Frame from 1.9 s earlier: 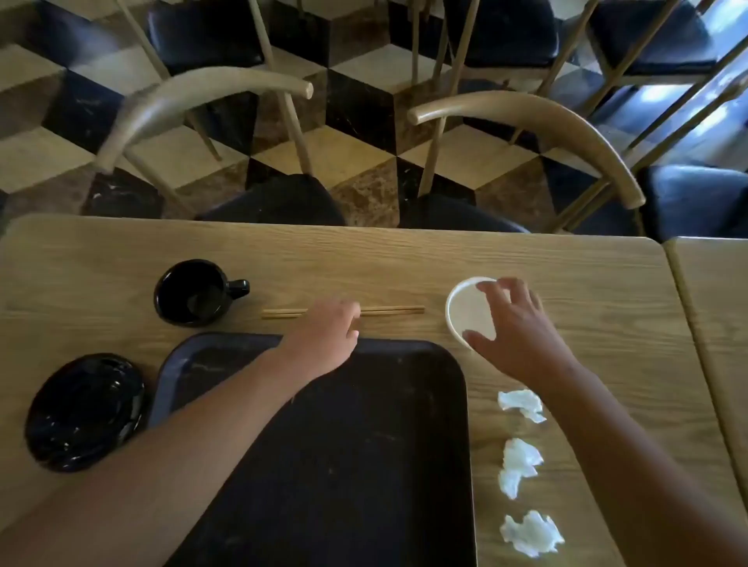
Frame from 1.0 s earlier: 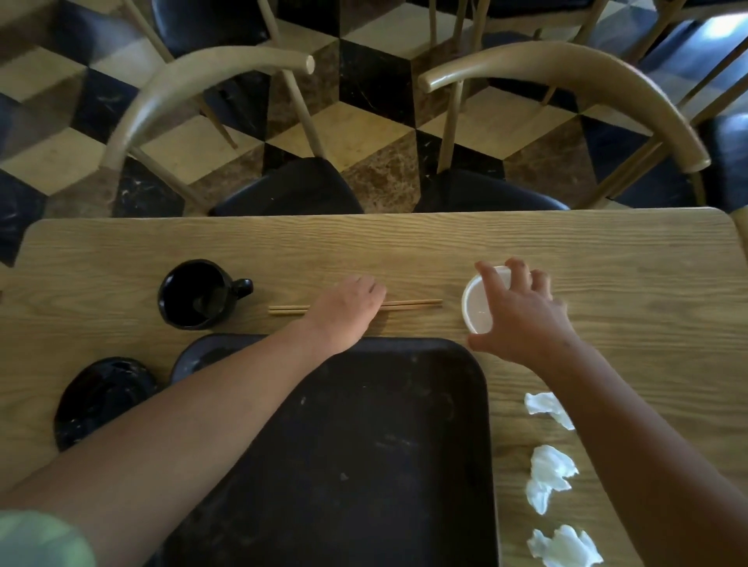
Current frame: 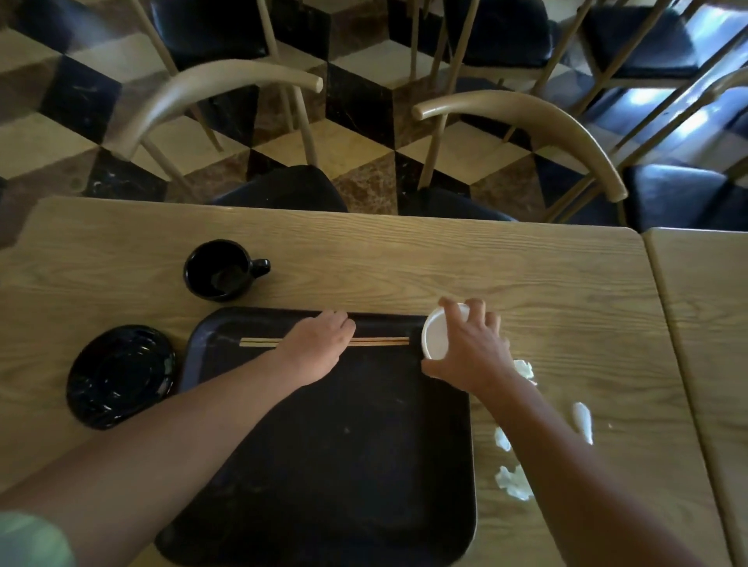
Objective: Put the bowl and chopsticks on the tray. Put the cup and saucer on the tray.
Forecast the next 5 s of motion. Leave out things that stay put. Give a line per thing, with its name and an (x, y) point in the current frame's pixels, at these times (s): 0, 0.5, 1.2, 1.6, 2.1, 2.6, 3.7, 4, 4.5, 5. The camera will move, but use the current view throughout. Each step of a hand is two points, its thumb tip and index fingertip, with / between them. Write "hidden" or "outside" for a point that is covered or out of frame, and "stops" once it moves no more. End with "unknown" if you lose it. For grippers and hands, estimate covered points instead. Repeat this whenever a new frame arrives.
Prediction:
white bowl: (451, 336) (423, 348) (424, 335) (424, 334) (430, 341) stops
pair of wooden chopsticks: (325, 341) (311, 335) (316, 329) stops
black cup: (219, 270) (219, 270) (219, 270) (219, 270) (219, 270) (219, 270) (219, 270) (221, 270) (194, 271) (204, 288)
left hand: (334, 348)/(345, 336) (308, 349)/(328, 330) (297, 353)/(319, 337) (297, 341)/(320, 333) (307, 345)/(325, 325) (274, 388)/(269, 368) (60, 412)/(65, 404) (89, 412)/(91, 408) (100, 409)/(109, 398) (90, 411)/(96, 403)
right hand: (421, 369)/(443, 302) (395, 379)/(416, 315) (396, 365)/(420, 299) (396, 365)/(422, 297) (389, 372)/(419, 292) (372, 390)/(376, 365) (272, 267)/(271, 257) (265, 268)/(261, 268) (243, 281)/(238, 291) (246, 298)/(241, 312)

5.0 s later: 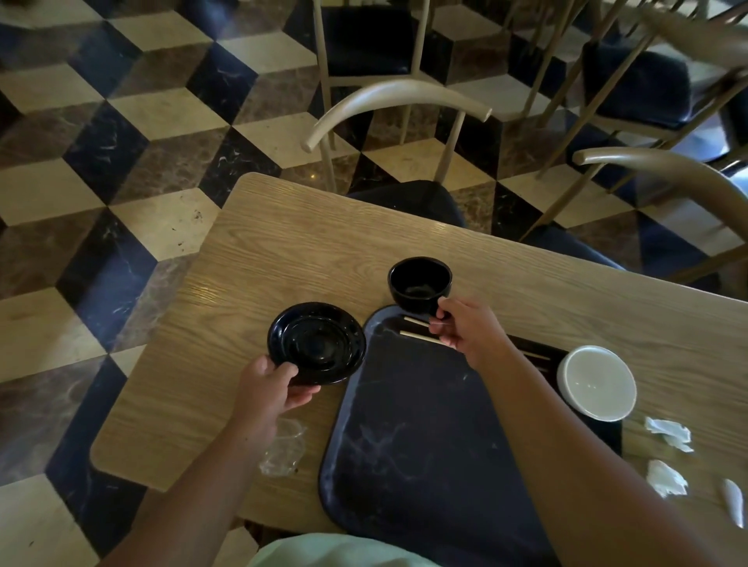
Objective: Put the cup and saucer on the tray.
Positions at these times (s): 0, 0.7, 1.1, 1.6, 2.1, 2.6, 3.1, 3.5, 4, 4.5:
black cup: (420, 285) (491, 377) (467, 393) (435, 377) (424, 381) (416, 377) stops
black saucer: (317, 344) (406, 400) (402, 390) (408, 383) stops
left hand: (295, 368)/(293, 361) (379, 419)/(377, 409) (375, 417)/(376, 413) (382, 410)/(385, 404) (381, 410)/(382, 405) (382, 409)/(383, 401) (380, 406)/(382, 398) (378, 408)/(375, 400) (374, 455)/(373, 447) (339, 492)/(332, 478)
right hand: (440, 301)/(439, 313) (522, 402)/(515, 423) (498, 422)/(491, 441) (463, 406)/(456, 424) (455, 403)/(453, 425) (453, 391)/(457, 413) (453, 389)/(451, 407) (456, 394)/(447, 392) (536, 497)/(526, 495) (637, 555)/(633, 549)

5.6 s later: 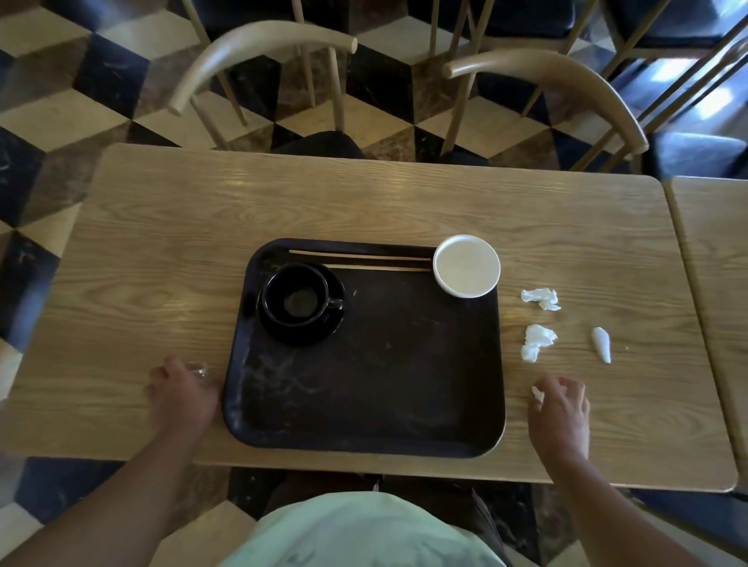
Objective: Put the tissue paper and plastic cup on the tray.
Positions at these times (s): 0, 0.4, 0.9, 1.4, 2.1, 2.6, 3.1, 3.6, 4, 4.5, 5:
clear plastic cup: (194, 376) (198, 363) (241, 368) (254, 364) (266, 367) (271, 373) (265, 375) (259, 378) stops
crumpled white tissue: (541, 298) (541, 298) (541, 298) (536, 300) (456, 328) stops
crumpled white tissue: (538, 341) (538, 341) (532, 328) (530, 310) (457, 344) (455, 371) (455, 371) (459, 368) (488, 373) (617, 322) (598, 311)
crumpled white tissue: (540, 394) (549, 360) hidden hidden hidden (457, 401) (461, 406) stops
left hand: (216, 386)/(183, 371) (225, 370)/(183, 349) (266, 372)/(229, 344) (276, 367)/(245, 340) (283, 377)/(252, 345) (286, 392)/(257, 350) (295, 377)/(274, 339) (430, 359)/(411, 320) (446, 352)/(425, 318) stops
right hand: (534, 406)/(532, 390) (546, 372)/(547, 343) (534, 337)/(532, 319) (536, 321)/(534, 298) (463, 351)/(464, 310) (453, 399)/(477, 349) (459, 395)/(473, 363) (457, 375)/(456, 354) (486, 374)/(480, 359) (626, 322)/(631, 313) (612, 320)/(599, 313)

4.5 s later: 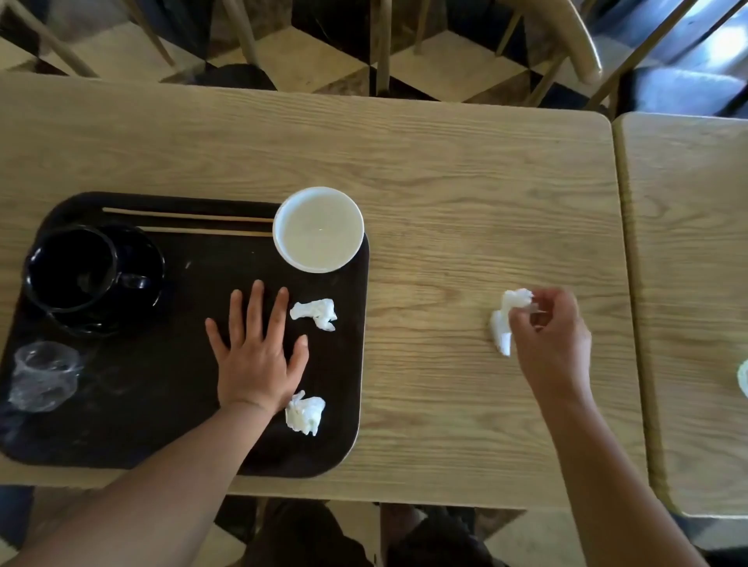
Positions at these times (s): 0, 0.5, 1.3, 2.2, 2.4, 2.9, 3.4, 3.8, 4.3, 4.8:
crumpled white tissue: (513, 306) (502, 291) (538, 322) (515, 443) (559, 338) (470, 452) (511, 354) (452, 411) (434, 489) (336, 380)
left hand: (299, 338)/(280, 296) (298, 338)/(277, 295) (299, 337)/(279, 295) (301, 337)/(280, 295) (300, 337)/(279, 295) (298, 335)/(277, 295) (297, 337)/(277, 295) (297, 336)/(277, 294) (299, 338)/(279, 295) (251, 366)/(254, 319)
right hand: (524, 306)/(532, 295) (518, 303)/(503, 293) (549, 321)/(533, 312) (523, 439)/(506, 435) (563, 336)/(556, 331) (490, 454)/(479, 462) (518, 353)/(508, 346) (465, 404)/(455, 410) (447, 487)/(433, 486) (336, 383)/(331, 378)

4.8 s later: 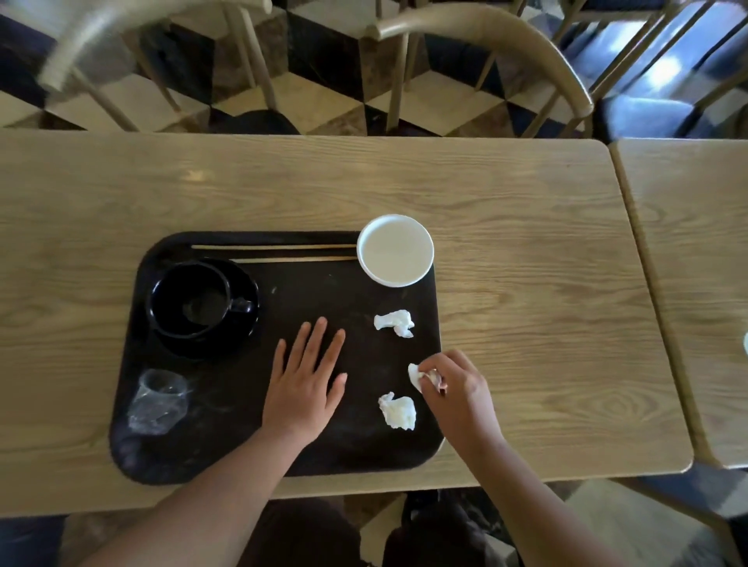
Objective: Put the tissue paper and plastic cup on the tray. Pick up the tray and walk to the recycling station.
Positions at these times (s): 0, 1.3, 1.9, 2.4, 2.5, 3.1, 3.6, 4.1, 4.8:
crumpled white tissue: (424, 378) (400, 367) stops
dark rectangular tray: (280, 353) (280, 353) (280, 353) (280, 353) (286, 350) (292, 350) (289, 348) (281, 339) (279, 390)
left hand: (339, 375)/(335, 333) (238, 420)/(236, 390) (96, 347)/(85, 337) (132, 336)/(112, 331) (136, 334)/(117, 330) (150, 341)/(141, 334) (143, 328)/(134, 338) (92, 311)/(86, 330) outside
right hand: (424, 380)/(420, 376) (417, 376)/(418, 358) (462, 347)/(467, 340) (449, 333)/(453, 333) (445, 332)/(447, 334) (437, 337)/(443, 339) (432, 332)/(443, 343) (458, 301)/(473, 314) (561, 287)/(586, 319)

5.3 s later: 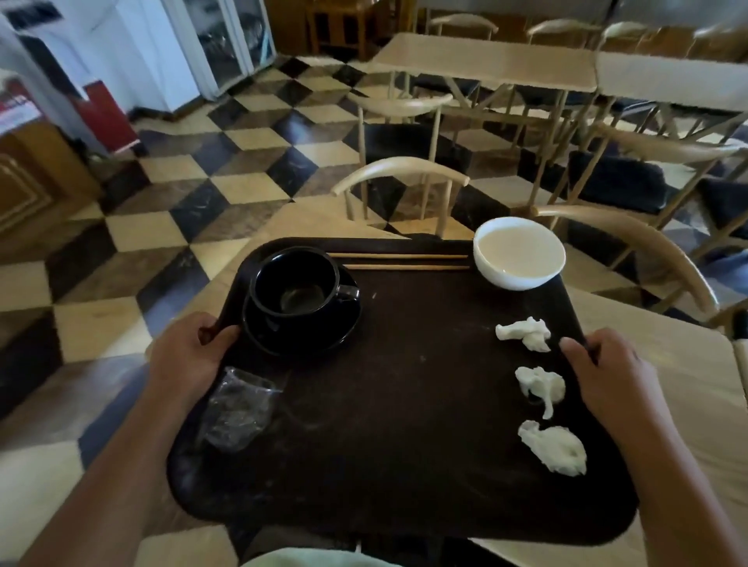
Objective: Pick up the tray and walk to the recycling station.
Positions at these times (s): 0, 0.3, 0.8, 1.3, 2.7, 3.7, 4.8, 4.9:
dark rectangular tray: (403, 380) (327, 376) (120, 379) outside outside outside outside outside
left hand: (236, 325)/(223, 342) (147, 349)/(139, 365) outside outside outside outside outside outside
right hand: (563, 338)/(573, 360) (475, 309)/(485, 326) (258, 281)/(271, 286) (42, 293)/(64, 290) outside outside outside outside

